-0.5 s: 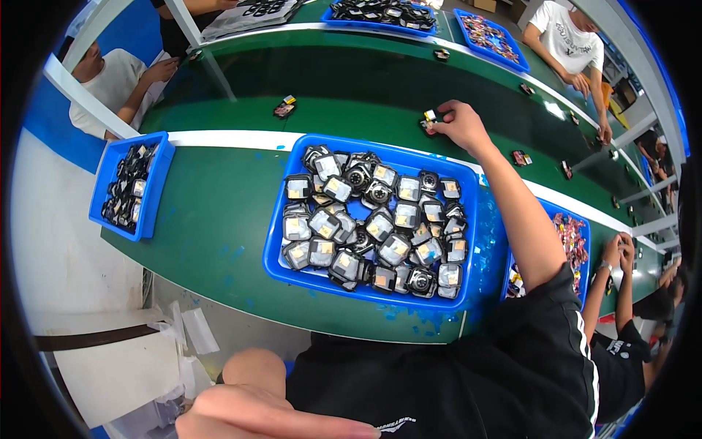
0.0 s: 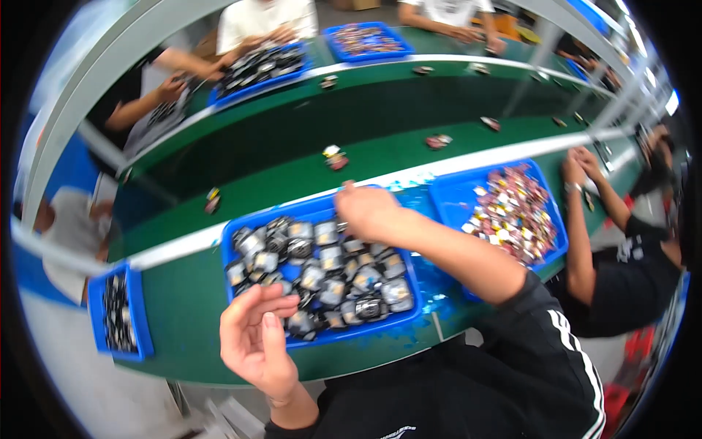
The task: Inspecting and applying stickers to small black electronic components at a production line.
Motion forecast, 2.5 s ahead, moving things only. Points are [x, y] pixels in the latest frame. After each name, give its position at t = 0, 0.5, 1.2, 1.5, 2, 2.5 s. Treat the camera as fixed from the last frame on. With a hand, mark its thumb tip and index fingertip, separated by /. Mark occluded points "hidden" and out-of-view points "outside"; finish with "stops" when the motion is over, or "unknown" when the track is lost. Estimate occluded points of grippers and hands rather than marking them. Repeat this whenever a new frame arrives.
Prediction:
black square housing with grey face: hidden [367, 305] [366, 277] [419, 232] [396, 255] [398, 269]
small red circuit board: hidden hidden [527, 193] [476, 240] [431, 270] [427, 290]
left hand: [271, 315]/[252, 283] [350, 276]/[360, 261] [372, 283]/[369, 258] [455, 268]/[446, 246] [426, 271]/[422, 267] [414, 280]/[413, 259]
right hand: [353, 224]/[347, 203] [381, 320]/[367, 296] [521, 182]/[522, 180] [478, 224]/[479, 223] [443, 259]/[445, 258] [436, 273]/[433, 264]

